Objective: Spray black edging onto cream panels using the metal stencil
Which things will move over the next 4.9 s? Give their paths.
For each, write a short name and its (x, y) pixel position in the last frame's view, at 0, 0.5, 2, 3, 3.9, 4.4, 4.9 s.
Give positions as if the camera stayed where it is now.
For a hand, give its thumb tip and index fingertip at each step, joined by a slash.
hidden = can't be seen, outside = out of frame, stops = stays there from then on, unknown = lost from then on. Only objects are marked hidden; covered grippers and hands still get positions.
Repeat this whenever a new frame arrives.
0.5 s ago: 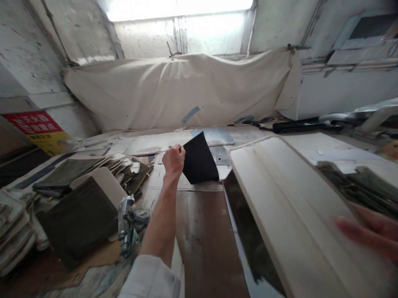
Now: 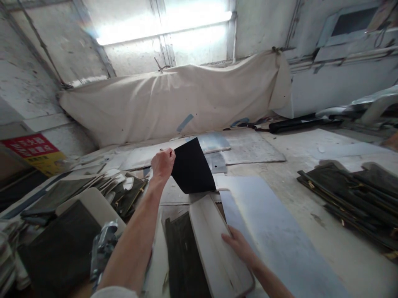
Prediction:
black stencil flap: (193, 168) (195, 169) (196, 173) (194, 177) (205, 253) (200, 250) (200, 250)
cream panel with attached olive fabric: (210, 247) (224, 240) hidden (227, 237) (235, 238) (229, 238) (227, 238)
left hand: (173, 151)/(173, 155) (174, 154)/(174, 158) (174, 160)/(174, 163) (172, 165)/(172, 168) outside outside outside
right hand: (221, 231)/(218, 230) (239, 227)/(236, 227) unknown

